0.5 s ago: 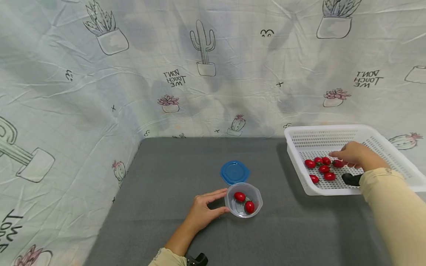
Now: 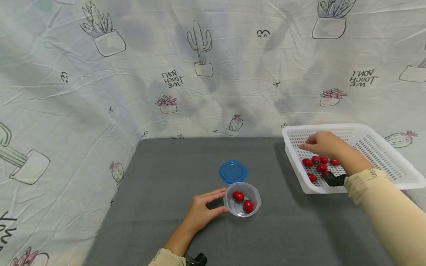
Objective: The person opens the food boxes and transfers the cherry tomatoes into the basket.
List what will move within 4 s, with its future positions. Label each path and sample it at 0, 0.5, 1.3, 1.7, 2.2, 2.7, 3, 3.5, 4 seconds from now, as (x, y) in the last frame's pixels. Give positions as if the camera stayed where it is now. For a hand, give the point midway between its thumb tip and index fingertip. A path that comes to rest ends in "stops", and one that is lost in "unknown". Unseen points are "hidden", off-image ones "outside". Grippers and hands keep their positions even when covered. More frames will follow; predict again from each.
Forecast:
red cherry tomato: (238, 196) (238, 196) (236, 200) (235, 200) (238, 195) (243, 190) (250, 183) (273, 168) (305, 150)
right hand: (301, 150) (255, 179) (239, 205) (236, 206) (234, 198) (240, 193) (248, 187) (272, 173) (305, 154)

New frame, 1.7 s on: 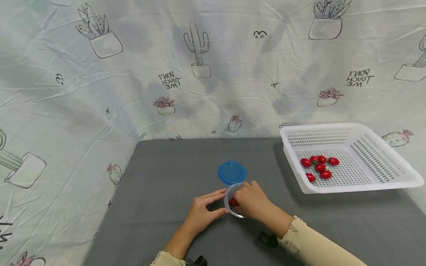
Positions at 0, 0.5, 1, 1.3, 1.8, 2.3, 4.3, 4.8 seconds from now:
red cherry tomato: (234, 202) (236, 196) (241, 191) (248, 184) (271, 169) (303, 150) hidden (331, 169)
right hand: (235, 208) (233, 199) (238, 194) (246, 188) (270, 173) (303, 155) unknown

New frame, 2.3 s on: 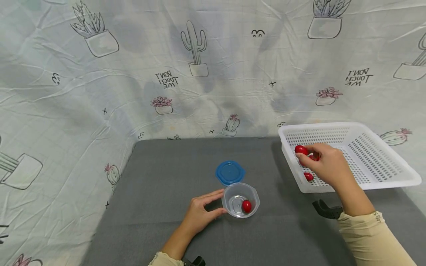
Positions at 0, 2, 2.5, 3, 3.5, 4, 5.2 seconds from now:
red cherry tomato: (301, 150) hidden (329, 170) stops

